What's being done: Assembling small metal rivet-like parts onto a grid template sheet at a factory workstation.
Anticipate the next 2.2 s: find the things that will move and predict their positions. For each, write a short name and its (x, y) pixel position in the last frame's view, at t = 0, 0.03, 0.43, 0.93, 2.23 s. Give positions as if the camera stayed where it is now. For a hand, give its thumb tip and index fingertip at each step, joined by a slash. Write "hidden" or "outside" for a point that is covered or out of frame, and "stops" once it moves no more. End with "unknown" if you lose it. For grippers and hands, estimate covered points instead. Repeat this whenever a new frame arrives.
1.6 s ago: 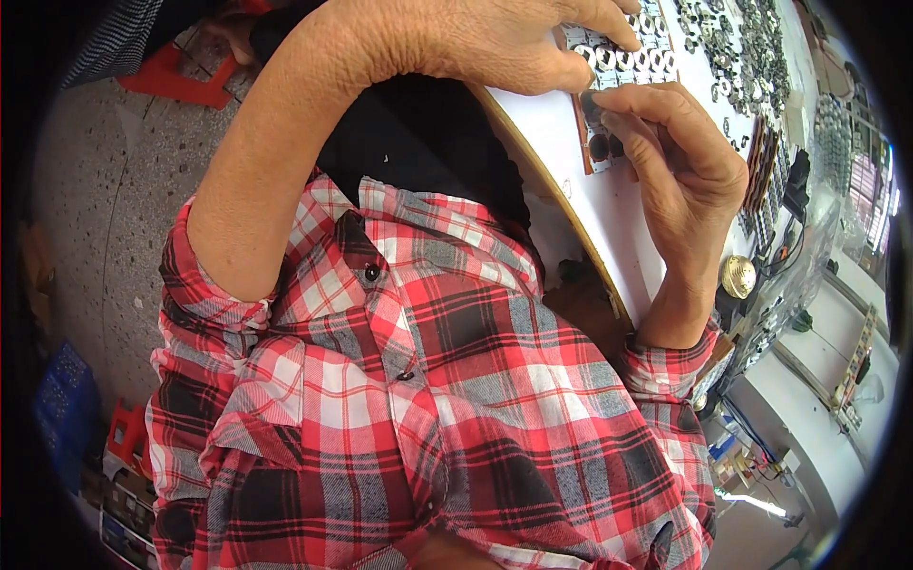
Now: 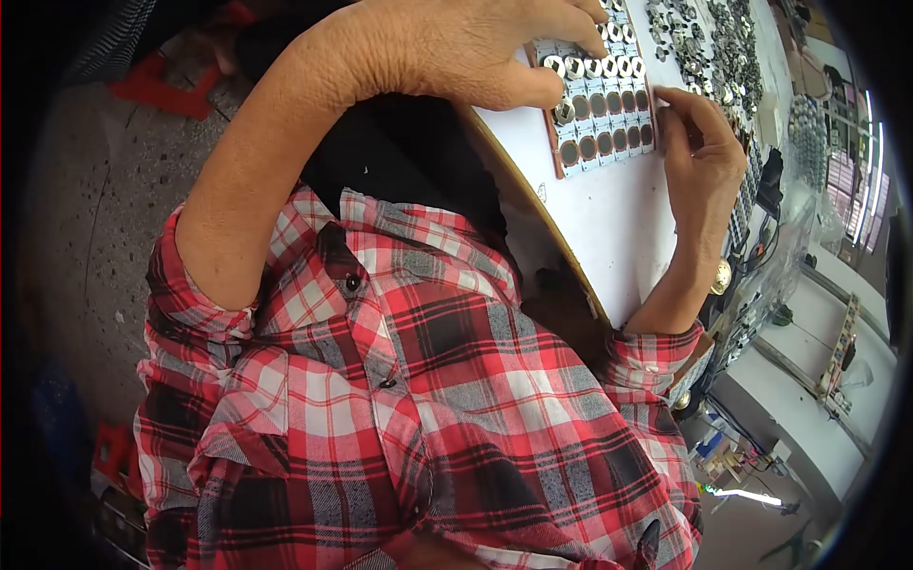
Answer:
small round metal rivet part: hidden hidden (696, 99) (634, 110) (583, 104)
left hand: (553, 77)/(596, 36) (554, 77)/(596, 35) (552, 88)/(599, 42) (549, 76)/(595, 35) (567, 102)/(597, 39)
right hand: (670, 107)/(662, 90) (669, 109)/(662, 92) (702, 103)/(700, 88) (643, 118)/(642, 90) (591, 110)/(620, 58)

